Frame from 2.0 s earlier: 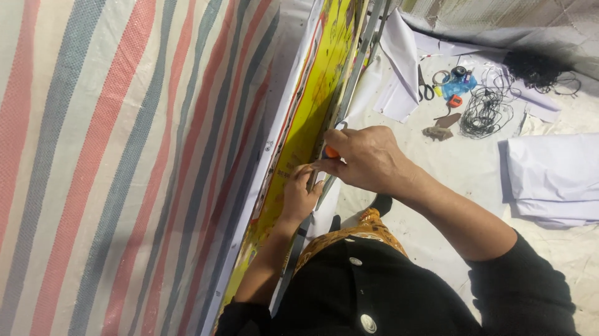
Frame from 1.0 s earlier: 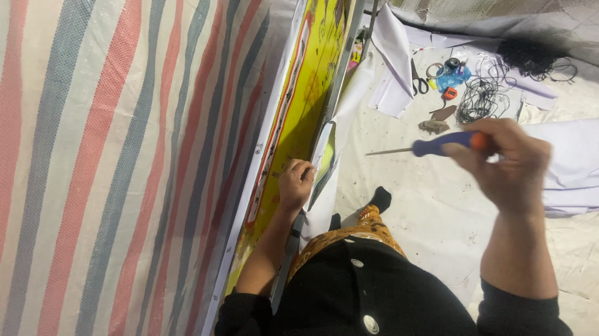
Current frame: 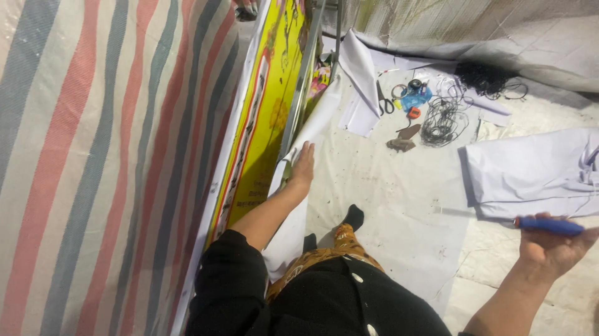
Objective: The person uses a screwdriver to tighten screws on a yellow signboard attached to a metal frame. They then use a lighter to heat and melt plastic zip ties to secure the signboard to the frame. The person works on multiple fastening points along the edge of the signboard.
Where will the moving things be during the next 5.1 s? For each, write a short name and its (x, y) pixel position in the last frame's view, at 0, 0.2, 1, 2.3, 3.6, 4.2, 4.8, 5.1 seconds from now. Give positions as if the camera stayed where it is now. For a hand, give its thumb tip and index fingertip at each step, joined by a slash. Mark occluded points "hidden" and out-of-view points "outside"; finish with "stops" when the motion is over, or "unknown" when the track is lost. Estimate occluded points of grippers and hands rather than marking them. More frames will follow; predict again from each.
blue and orange screwdriver: (526, 223) (522, 239) (450, 206) hidden (337, 6) outside outside (325, 1)
green printed banner with white back: (298, 173) (298, 171) (319, 156) (324, 106) (305, 85) (306, 88) (308, 67) (320, 42)
left hand: (311, 174)/(314, 158) (307, 173)/(309, 159) (316, 141)/(315, 140) (320, 137)/(321, 135) (296, 114)/(294, 125) (295, 117)/(293, 126) (298, 98)/(291, 83) (335, 54)/(328, 28)
right hand: outside/(566, 228) outside/(565, 231) (452, 175)/(455, 174) (359, 125)/(349, 123) (330, 18)/(333, 13) (322, 12)/(326, 4) (317, 14)/(326, 0) (318, 20)/(327, 6)

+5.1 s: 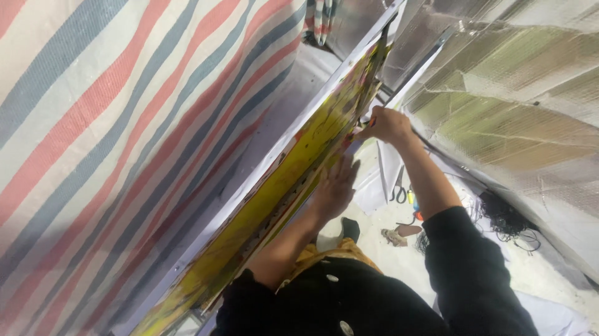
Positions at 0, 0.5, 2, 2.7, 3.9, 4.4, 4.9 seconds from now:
blue and orange screwdriver: (372, 122) (382, 124) (442, 86) (436, 80) (447, 70) (450, 62) (399, 98)
green printed banner with white back: (346, 163) (352, 166) (373, 127) (383, 119) (399, 109) (382, 114) (360, 145)
left hand: (352, 190)/(358, 163) (346, 185)/(351, 152) (350, 184)/(347, 156) (351, 181)/(350, 152) (391, 106)/(384, 107) (387, 110)/(377, 114) (365, 112)/(364, 117)
right hand: (357, 138)/(373, 125) (368, 133)/(370, 107) (435, 64)/(441, 58) (434, 57)/(444, 55) (429, 49)/(437, 51) (433, 61)/(443, 44) (389, 109)/(387, 97)

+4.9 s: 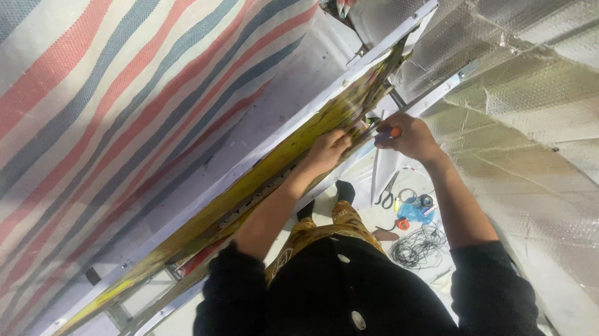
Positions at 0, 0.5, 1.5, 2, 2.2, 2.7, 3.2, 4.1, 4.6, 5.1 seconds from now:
blue and orange screwdriver: (390, 133) (392, 129) (391, 128) (392, 127) (392, 126) (389, 124) (383, 125) (454, 83) stops
green printed banner with white back: (335, 175) (326, 183) (318, 190) (318, 189) (317, 188) (338, 175) (356, 166) (384, 156) (387, 152) (385, 167)
left hand: (349, 141)/(348, 143) (313, 186)/(309, 186) (308, 204)/(305, 199) (306, 197)/(298, 194) (306, 201)/(302, 187) (338, 200)/(345, 179) (338, 181)/(353, 155) (340, 182)/(358, 155) (362, 183)/(369, 146) (419, 122)/(434, 98)
right hand: (377, 144)/(378, 127) (377, 139)/(381, 124) (377, 137)/(383, 125) (374, 139)/(381, 128) (374, 136)/(381, 126) (372, 136)/(377, 125) (368, 134)/(375, 121) (438, 87)/(454, 61) (436, 86)/(446, 72) (438, 87)/(446, 72)

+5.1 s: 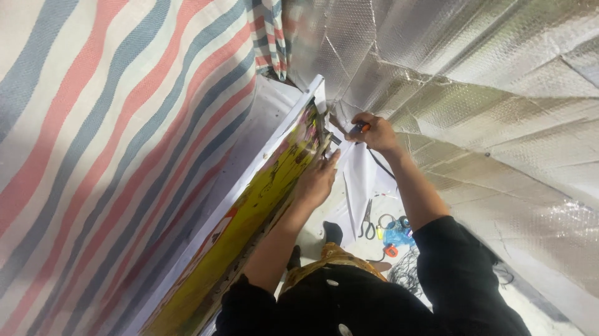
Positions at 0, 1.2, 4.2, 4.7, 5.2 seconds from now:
blue and orange screwdriver: (358, 129) (383, 155) (359, 254) stops
small purple lighter: hidden hidden (411, 230) (414, 228) (427, 235)
green printed banner with white back: (323, 215) (321, 208) hidden hidden (280, 191)
right hand: (349, 134)/(353, 121) (372, 156)/(380, 137) (409, 233)/(412, 233) (409, 230)/(414, 231) (422, 233)/(427, 233)

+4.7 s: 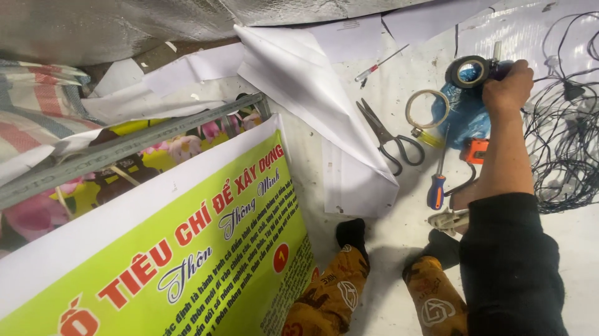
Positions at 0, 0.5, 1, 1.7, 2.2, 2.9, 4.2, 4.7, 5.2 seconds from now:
small purple lighter: (503, 69) (545, 111) outside outside outside outside outside outside outside
green printed banner with white back: hidden (187, 280) outside outside outside outside outside outside outside
right hand: (494, 80)/(509, 71) (520, 115)/(538, 101) outside outside outside outside outside outside outside

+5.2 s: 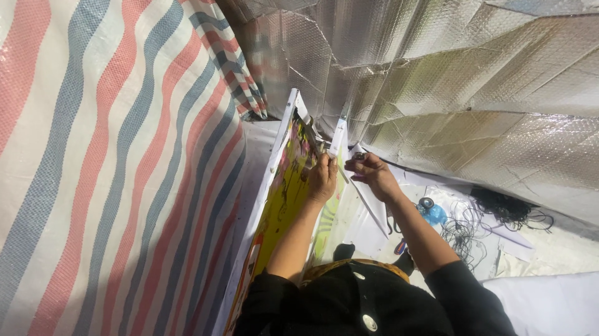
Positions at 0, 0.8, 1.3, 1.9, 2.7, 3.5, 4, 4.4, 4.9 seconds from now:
small purple lighter: (358, 159) (359, 183) (354, 186) (352, 186) (352, 185) (340, 142) (345, 141) stops
thin translucent plastic stick: (339, 170) (339, 170) (336, 169) (336, 169) (335, 167) (330, 165) (307, 151) (312, 142) (313, 143)
green printed banner with white back: (327, 221) (331, 212) (329, 215) (330, 218) (329, 217) (327, 215) (327, 212) stops
left hand: (335, 159)/(334, 160) (327, 159)/(332, 160) (325, 158)/(330, 160) (324, 159)/(329, 160) (323, 158)/(329, 160) (318, 158)/(324, 159) (295, 152)/(298, 150) (305, 141)/(310, 138) (316, 141)/(313, 140)
right hand: (354, 164)/(355, 160) (361, 173)/(356, 185) (353, 183)/(351, 192) (350, 180)/(345, 193) (352, 178)/(345, 192) (339, 144)/(332, 133) (339, 146)/(338, 134) (338, 145)/(337, 132) (333, 144)/(333, 133)

